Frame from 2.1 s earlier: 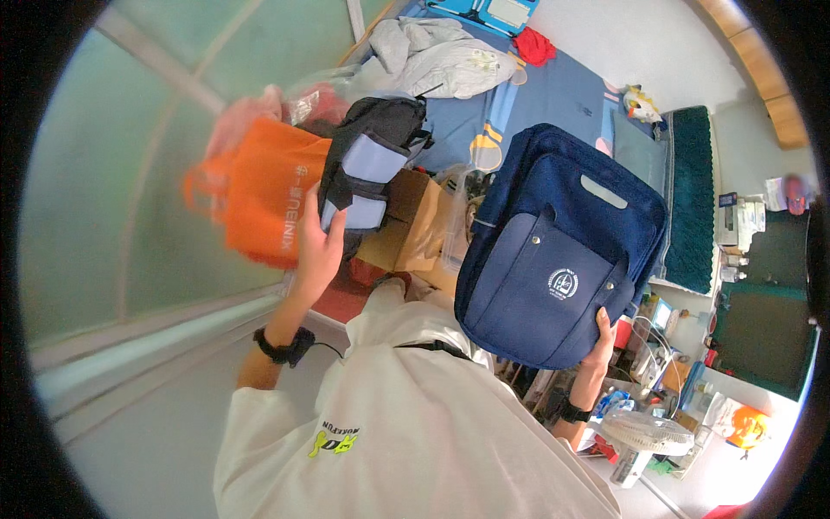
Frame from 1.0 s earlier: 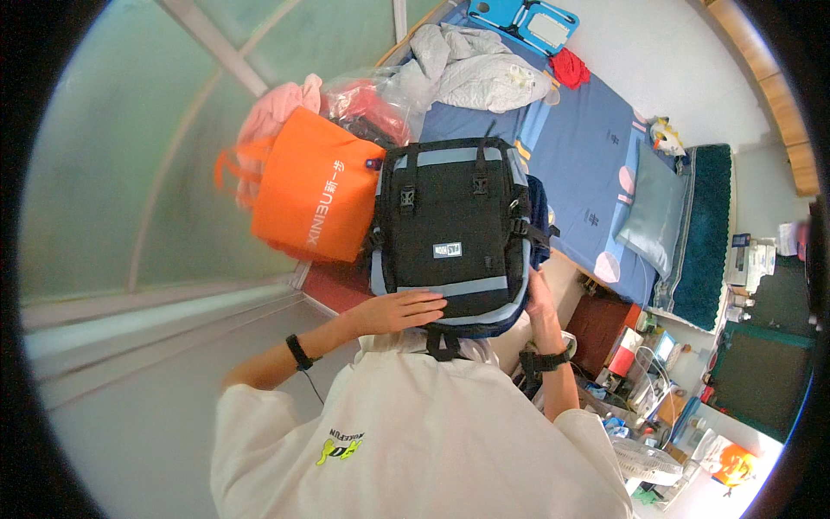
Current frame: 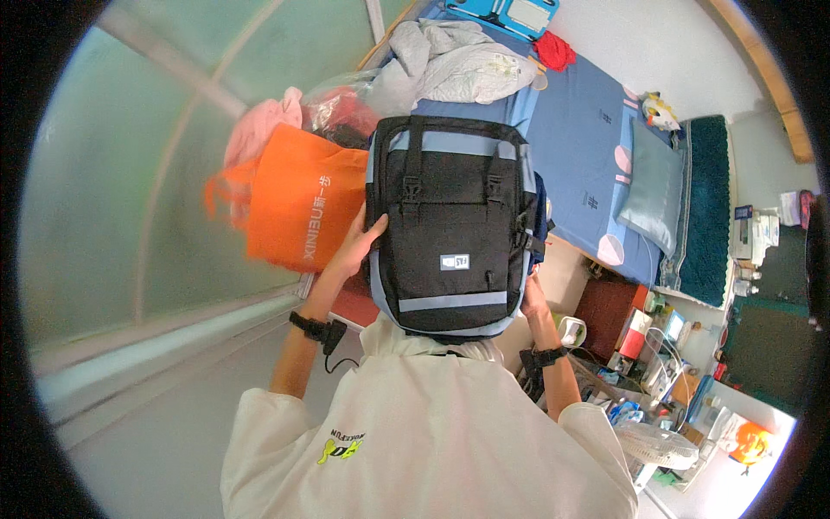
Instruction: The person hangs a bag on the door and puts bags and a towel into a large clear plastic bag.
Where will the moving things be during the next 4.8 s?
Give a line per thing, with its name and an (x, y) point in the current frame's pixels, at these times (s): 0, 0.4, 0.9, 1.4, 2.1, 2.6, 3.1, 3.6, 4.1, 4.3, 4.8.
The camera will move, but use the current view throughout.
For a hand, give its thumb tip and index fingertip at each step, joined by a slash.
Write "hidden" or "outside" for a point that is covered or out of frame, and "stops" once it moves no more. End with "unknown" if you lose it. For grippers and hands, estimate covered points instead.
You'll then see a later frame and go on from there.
black and grey backpack: (451, 223) (468, 231) (459, 228) (461, 251) stops
orange tote bag: (305, 199) (305, 199) (305, 199) (318, 222) (316, 230) (273, 265) (183, 319) (243, 352) (318, 343) (317, 342) (301, 326)
left hand: (388, 215)/(381, 200) (412, 230)/(403, 224) (392, 231)/(374, 218) (302, 206)/(265, 207) (242, 186)/(247, 191) (194, 246)/(210, 277) (87, 233)/(112, 272) (137, 277)/(161, 299) (205, 309)/(241, 299) (159, 242)/(246, 233) (153, 111)/(176, 94)
right hand: (517, 264)/(511, 254) (531, 263)/(513, 258) (526, 263)/(515, 254) (530, 267)/(520, 263) (518, 274)/(529, 269) (531, 270)/(545, 257) (487, 225)/(500, 199) (405, 240)/(386, 165) (331, 239)/(312, 226) (303, 222)/(274, 207) (230, 229)/(226, 217)

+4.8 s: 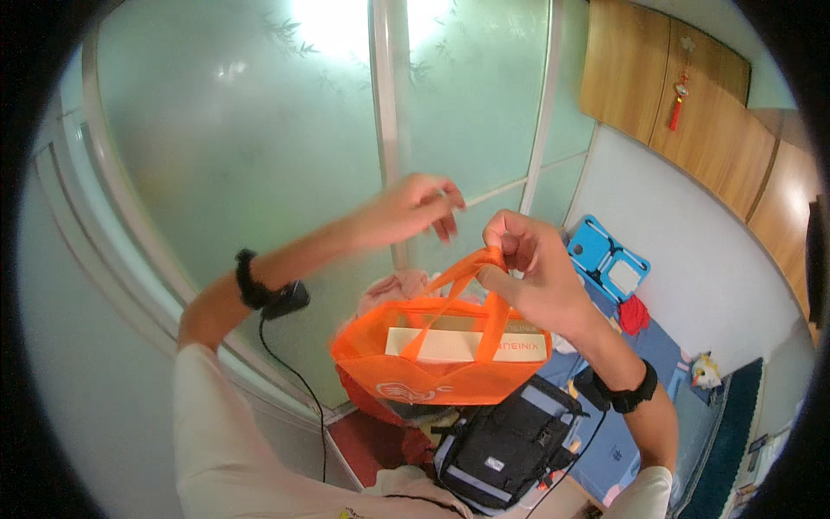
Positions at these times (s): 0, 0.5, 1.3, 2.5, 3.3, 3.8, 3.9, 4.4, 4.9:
orange tote bag: (441, 356) (454, 359) (461, 351) (468, 351) (468, 352) (467, 355) (464, 355) (467, 355) (472, 353)
left hand: (454, 202)/(458, 205) (372, 114)/(376, 84) (380, 73)/(378, 71) (379, 66)/(349, 49) (376, 77)/(350, 50) (390, 105)/(386, 70) (387, 99)/(382, 66) (393, 87)/(398, 53) (400, 102)/(403, 68)
right hand: (484, 270)/(499, 261) (483, 276)/(504, 266) (492, 281)/(512, 269) (494, 286)/(513, 274) (496, 294)/(513, 284) (495, 293)/(510, 281) (494, 294)/(510, 281) (495, 296)/(514, 286) (492, 289)/(510, 278)

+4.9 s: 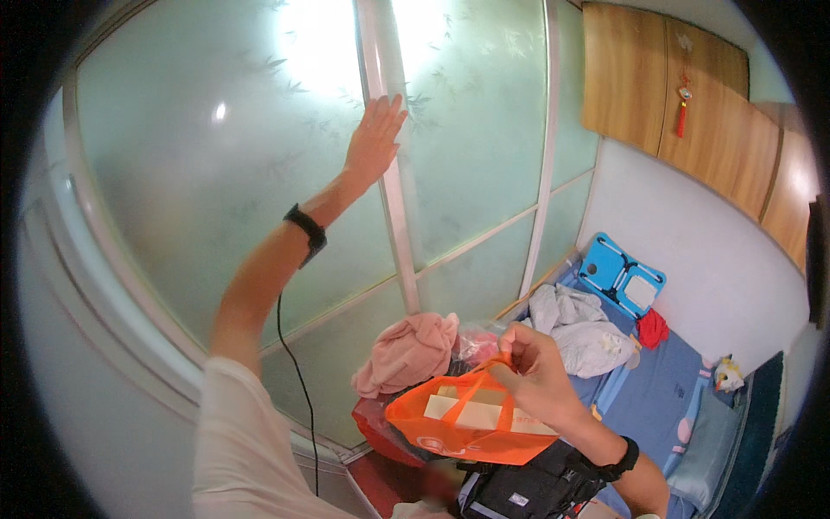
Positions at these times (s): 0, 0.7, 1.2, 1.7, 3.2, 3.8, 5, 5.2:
orange tote bag: (471, 420) (468, 437) (459, 433) (426, 448) (381, 245) (404, 252) (423, 299) (424, 296)
left hand: (397, 143)/(398, 106) (478, 213)/(480, 246) (470, 304)/(465, 329) (450, 321)/(455, 341) (379, 88)/(379, 83) (385, 98)/(382, 98) (402, 236)/(380, 215) (410, 293)/(367, 264)
right hand: (491, 369)/(509, 361) (499, 329)/(522, 328) (490, 334)/(508, 324) (476, 321)/(470, 295) (407, 83)/(409, 86) (400, 103)/(407, 106) (561, 362)/(567, 361) (595, 437)/(600, 433)

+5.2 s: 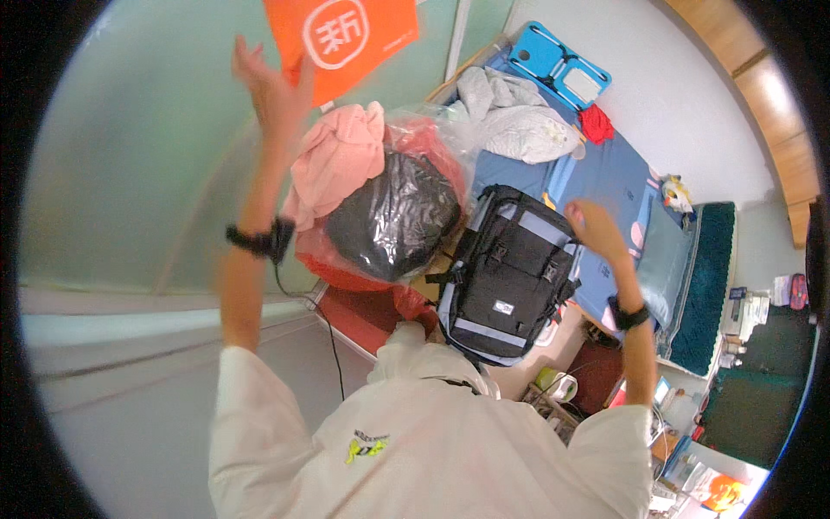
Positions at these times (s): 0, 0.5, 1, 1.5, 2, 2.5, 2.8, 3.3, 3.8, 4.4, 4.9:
pink towel: (335, 156) (335, 156) (337, 143) (544, 276) (551, 255) (596, 137) (505, 81) (430, 46) (395, 45) (551, 84) (556, 31)
left hand: (314, 54)/(251, 37) (356, 198)/(315, 166) (328, 167)/(312, 149) (486, 330)/(489, 284) (486, 244)/(475, 197) (538, 228)/(499, 79) outside unknown
right hand: (568, 215)/(571, 211) (546, 339)/(553, 327) (545, 331)/(554, 316) (483, 299)/(512, 243) (546, 316)/(558, 269) (601, 197)/(600, 128) (634, 121)/(617, 32) outside outside unknown

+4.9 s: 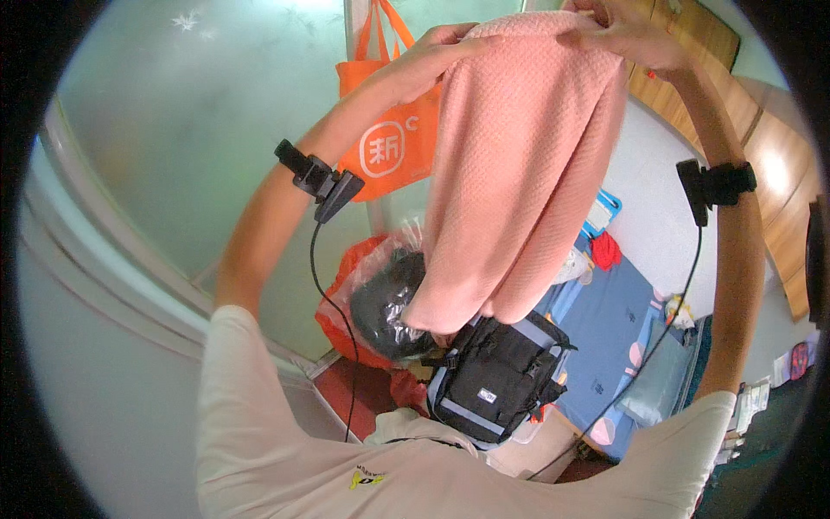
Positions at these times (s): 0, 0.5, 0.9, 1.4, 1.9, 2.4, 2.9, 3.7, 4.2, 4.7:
pink towel: (519, 166) (454, 113) (412, 98) (394, 116) (389, 132) (396, 141) (408, 172) stops
clear plastic bag holding a black bag: (392, 301) (392, 301) (392, 301) (392, 301) (392, 301) (392, 301) (392, 301) (392, 301) (420, 284) (432, 272)
left hand: (495, 46)/(498, 43) outside outside (390, 6)/(387, 5) (374, 4)/outside (383, 17)/outside (409, 296)/(410, 292) (380, 266)/(370, 254) (398, 261)/(397, 250) (436, 271)/(435, 250)
right hand: (569, 46)/(570, 27) outside outside (412, 9)/(413, 8) (408, 5)/outside (421, 22)/outside (531, 330)/(535, 314) (502, 424)/(508, 411) (506, 423)/(512, 410) (499, 388)/(503, 374)

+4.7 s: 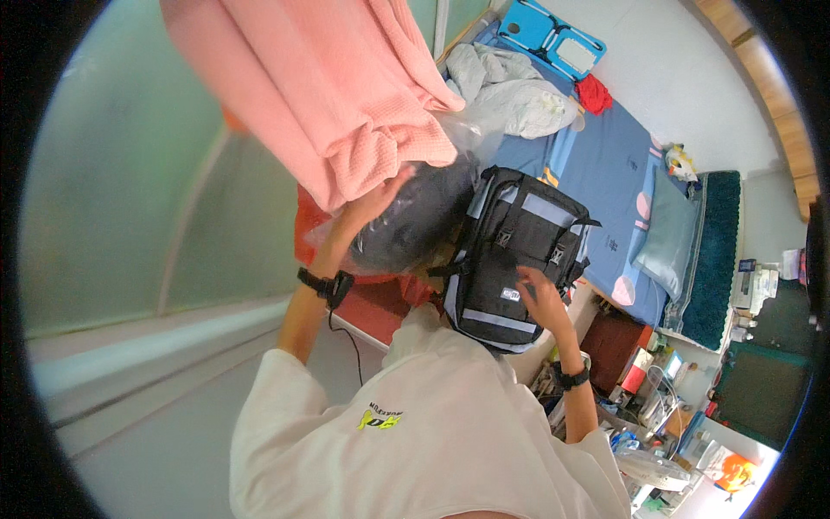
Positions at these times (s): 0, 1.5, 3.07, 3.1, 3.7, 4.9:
clear plastic bag holding a black bag: (412, 210) (439, 227) (448, 270) (447, 271) (457, 277) (496, 249)
left hand: (411, 173)/(402, 147) (367, 289)/(366, 272) (324, 235)/(333, 238) (338, 237)/(345, 237) (347, 258)/(348, 263) (305, 207)/(302, 223)
right hand: (520, 287)/(522, 270) (505, 241)/(492, 227) (551, 319)/(541, 299) (552, 319)/(541, 300) (576, 301)/(569, 299) (604, 193)/(597, 220)

